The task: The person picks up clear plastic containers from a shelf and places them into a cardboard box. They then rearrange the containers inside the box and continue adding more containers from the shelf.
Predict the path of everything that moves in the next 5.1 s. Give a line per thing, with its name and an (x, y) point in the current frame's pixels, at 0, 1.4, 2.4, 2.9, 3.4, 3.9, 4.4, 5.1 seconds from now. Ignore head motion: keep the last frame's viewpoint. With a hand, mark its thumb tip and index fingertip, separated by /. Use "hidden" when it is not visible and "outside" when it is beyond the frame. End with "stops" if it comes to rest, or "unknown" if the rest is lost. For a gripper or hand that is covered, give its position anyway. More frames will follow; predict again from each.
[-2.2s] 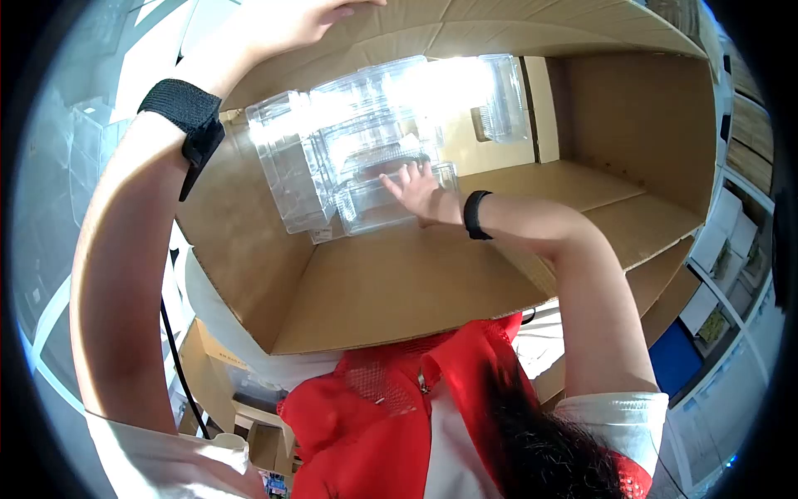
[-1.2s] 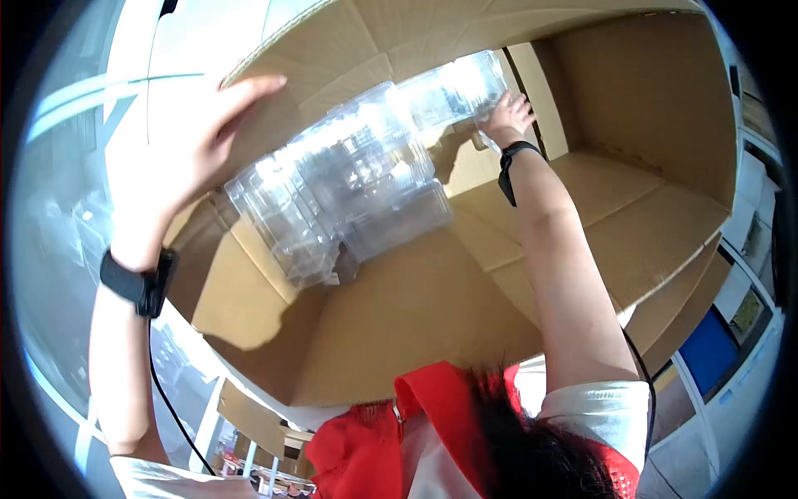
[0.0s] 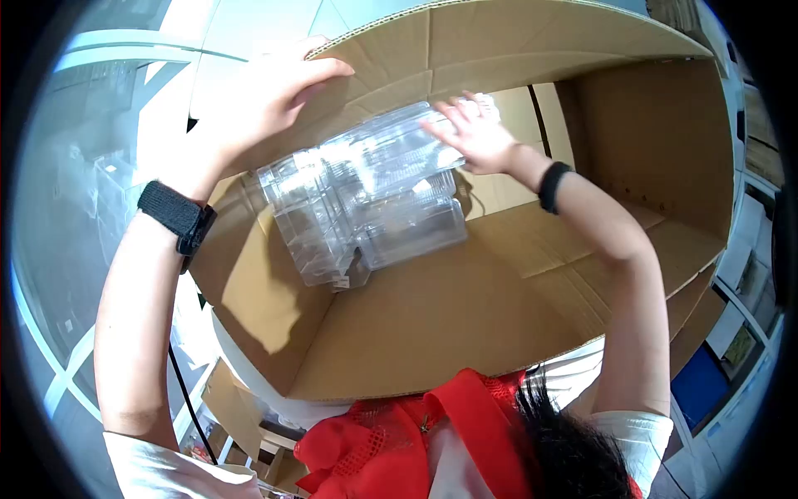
clear divided plastic container: hidden hidden (58, 386) (67, 382) outside (496, 280) (386, 209) (386, 201)
left hand: (312, 85)/(345, 70) (159, 417)/(146, 407) (63, 388)/(53, 385) (91, 430)/(86, 426) outside (190, 292)/(167, 264) (206, 259)/(211, 228) (204, 261)/(209, 229)
right hand: (465, 159)/(423, 121) (495, 348)/(504, 333) (484, 361)/(498, 349) (440, 394)/(439, 368) outside (486, 239)/(474, 204) (408, 183)/(409, 177) (399, 219)/(386, 207)

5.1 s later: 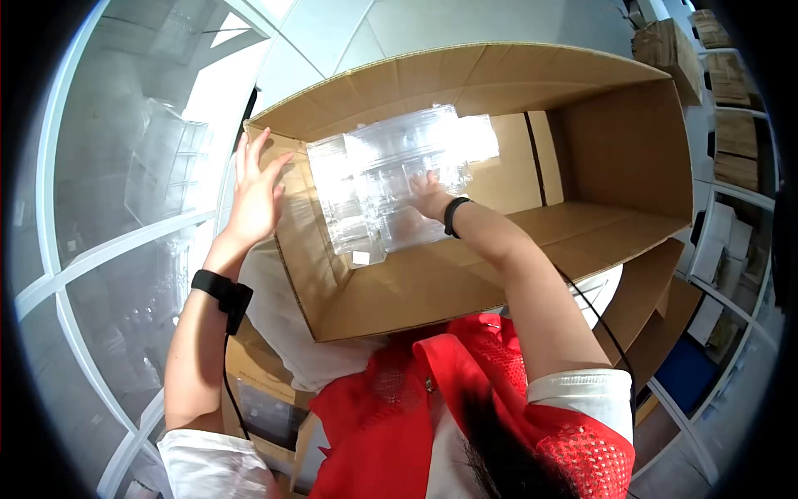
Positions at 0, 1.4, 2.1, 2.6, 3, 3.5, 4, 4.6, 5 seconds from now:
clear divided plastic container: hidden hidden (38, 301) (39, 307) hidden (318, 263) (433, 199) (429, 211) (422, 200)
left hand: (269, 187)/(288, 157) (86, 345)/(79, 316) unknown
right hand: (419, 206)/(407, 196) (500, 219)/(490, 200) (277, 295)/(264, 273) (275, 304)/(263, 283) (280, 347)/(221, 317) (413, 370)/(318, 305) (453, 231)/(415, 184) (440, 222)/(407, 189) (424, 183)/(404, 167)

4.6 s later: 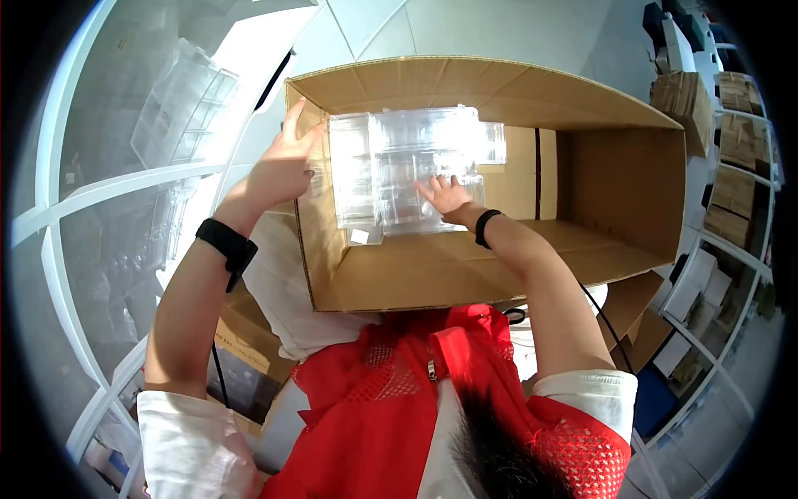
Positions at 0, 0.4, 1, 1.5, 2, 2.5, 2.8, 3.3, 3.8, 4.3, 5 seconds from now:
clear divided plastic container: (430, 203) (425, 192) (425, 186) (423, 177) (423, 177) (423, 177) (423, 177) (423, 177) (423, 177) (423, 177) hidden
clear divided plastic container: hidden hidden hidden hidden (36, 294) hidden hidden (418, 272) (426, 219) (427, 207) (408, 230)
left hand: (305, 173)/(324, 126) (305, 171)/(323, 126) (289, 173)/(307, 130) unknown
right hand: (443, 216)/(418, 178) (436, 176)/(420, 157) (416, 180)/(413, 149) (476, 173)/(480, 145) (462, 201)/(464, 175) (318, 239)/(302, 189) (293, 412)/(161, 405) (474, 277)/(512, 169) (464, 229)/(426, 201) (450, 206)/(428, 191) (482, 168)/(483, 127)

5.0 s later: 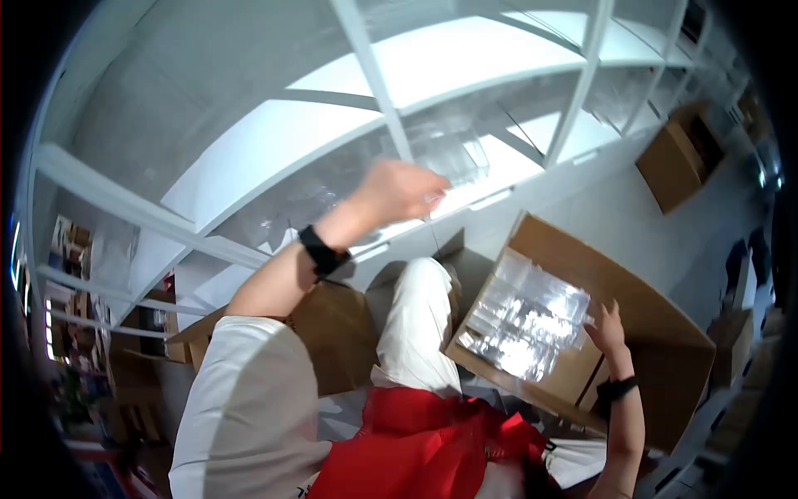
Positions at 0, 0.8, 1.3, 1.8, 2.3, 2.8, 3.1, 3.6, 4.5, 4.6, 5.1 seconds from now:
clear divided plastic container: hidden (202, 130) (201, 134) (511, 305) (555, 343) (513, 362) (510, 362) (518, 351) (517, 358) stops
clear divided plastic container: hidden hidden hidden hidden hidden hidden hidden hidden (274, 76) (273, 76) (266, 257)
left hand: (440, 196)/(441, 188) (205, 128)/(209, 105) (212, 129)/(214, 116) (475, 327)/(507, 314) (555, 323)/(581, 308) (486, 276)/(505, 263) (502, 274)/(521, 264) (406, 123)/(413, 124) (261, 87)/(258, 79) (259, 86)/(256, 83) (197, 278)/(195, 273)
right hand: (586, 329)/(598, 304) (583, 323)/(595, 296) (580, 320)/(593, 292) (544, 380)/(549, 360) (573, 379)/(579, 363) (530, 386)/(531, 375) (523, 379)/(528, 368) (544, 327)/(552, 323) (456, 125)/(449, 74) (458, 129)/(449, 75) (470, 259)/(497, 137)

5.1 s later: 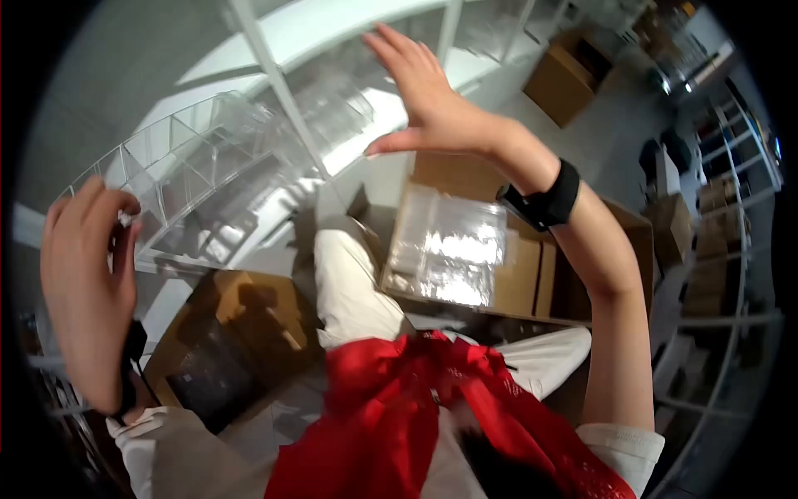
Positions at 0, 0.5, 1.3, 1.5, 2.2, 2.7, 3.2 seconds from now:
clear divided plastic container: (187, 181) (491, 227) (467, 262) (465, 269) stops
left hand: (126, 224)/(124, 212) (480, 264)/(496, 255) (410, 205)/(415, 179) stops
right hand: (371, 149)/(369, 38) (517, 267)/(517, 203) (485, 280)/(469, 247) (481, 292)/(466, 257) (471, 291)/(467, 255) (448, 288)/(441, 265) (452, 284)/(450, 258)

